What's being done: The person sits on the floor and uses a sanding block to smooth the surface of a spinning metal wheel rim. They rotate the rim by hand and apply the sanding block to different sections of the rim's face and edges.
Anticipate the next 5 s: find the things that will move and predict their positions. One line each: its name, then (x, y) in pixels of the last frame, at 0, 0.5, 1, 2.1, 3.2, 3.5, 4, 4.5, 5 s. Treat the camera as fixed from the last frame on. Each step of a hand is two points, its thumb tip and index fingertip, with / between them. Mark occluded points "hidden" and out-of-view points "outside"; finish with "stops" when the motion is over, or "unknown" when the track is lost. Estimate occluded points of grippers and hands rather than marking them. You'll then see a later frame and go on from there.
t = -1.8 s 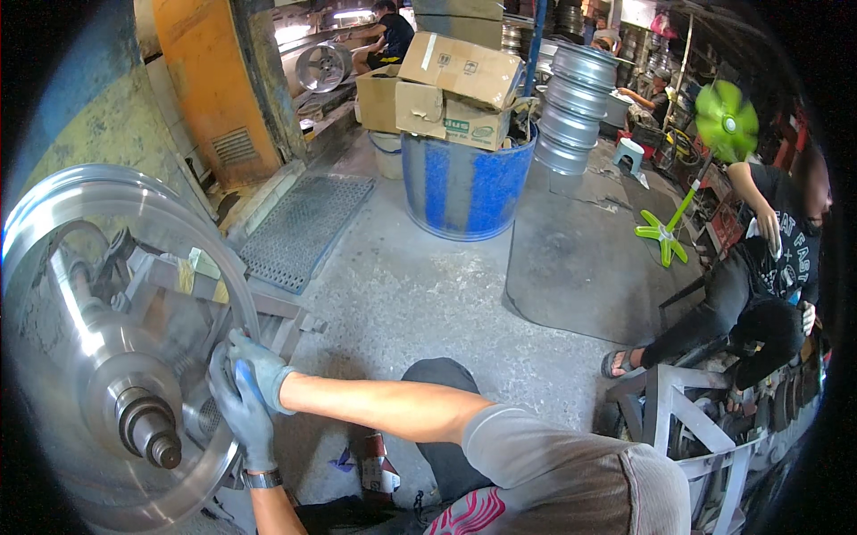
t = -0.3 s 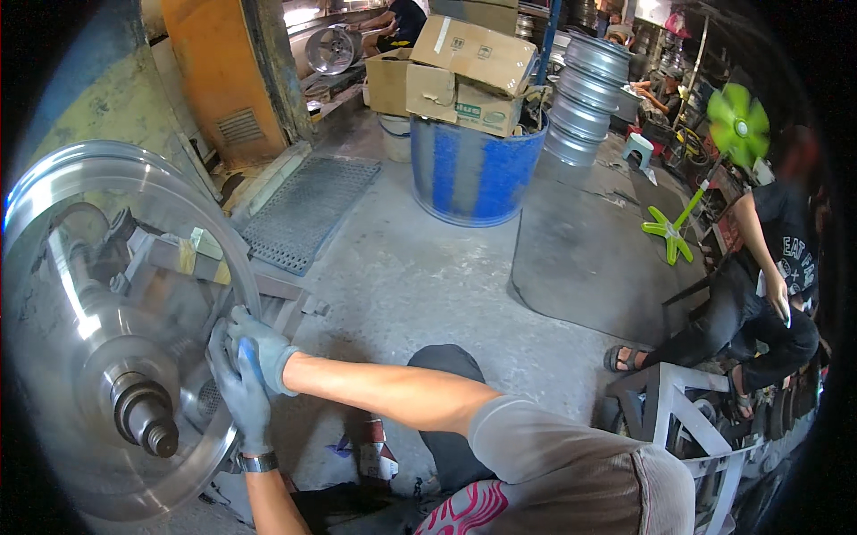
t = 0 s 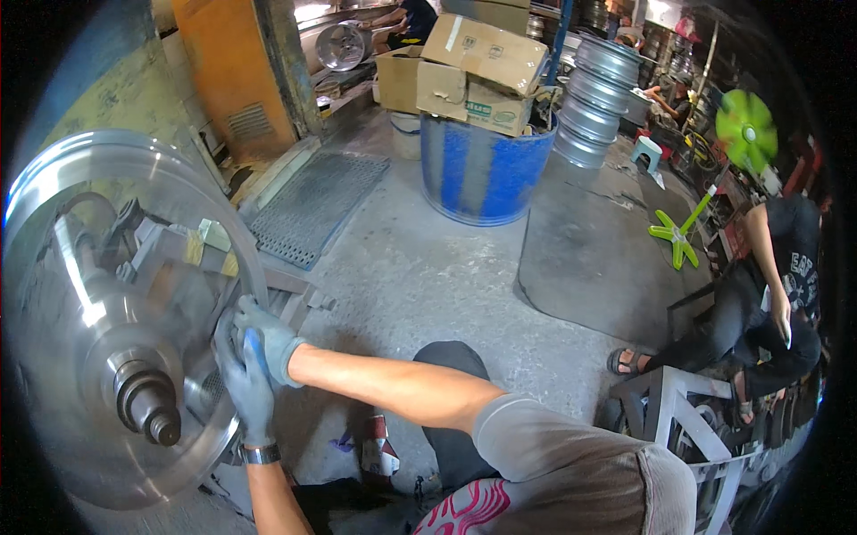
small sanding block: (230, 314) (239, 319) (241, 317) (235, 301) (236, 302) (235, 302) (236, 295) (235, 294) (230, 299)
right hand: (248, 349)/(248, 335) (262, 345)/(257, 333) (271, 357)/(267, 342) (255, 343)/(254, 334) (260, 350)/(256, 338) (258, 350)/(257, 339) (254, 345)/(253, 335) (253, 336)/(251, 327) (242, 343)/(244, 335)

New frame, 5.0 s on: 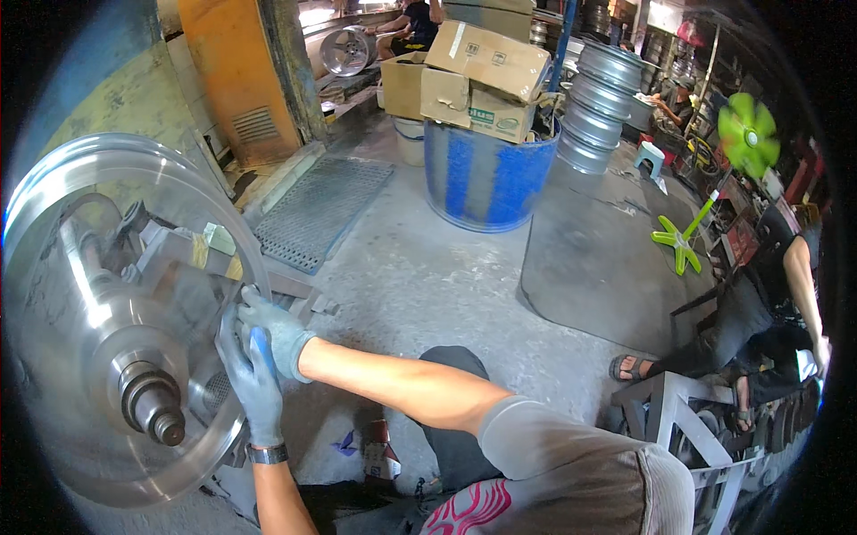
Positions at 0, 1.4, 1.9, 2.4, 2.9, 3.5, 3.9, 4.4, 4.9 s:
small sanding block: (237, 301) (252, 340) (256, 361) (260, 360) (260, 363) (260, 365) (261, 367) (259, 368) (262, 361)
left hand: (255, 333)/(232, 312) (277, 364)/(244, 340) (292, 380)/(258, 356) (305, 376)/(262, 353) (304, 381)/(261, 358) (301, 386)/(258, 362) (292, 383)/(254, 362) (295, 386)/(254, 363) (307, 379)/(263, 354)
right hand: (248, 345)/(250, 337) (261, 380)/(254, 367) (273, 397)/(260, 382) (282, 394)/(259, 370) (280, 403)/(257, 381) (277, 404)/(253, 384) (276, 379)/(256, 359) (277, 386)/(255, 370) (278, 393)/(256, 375)

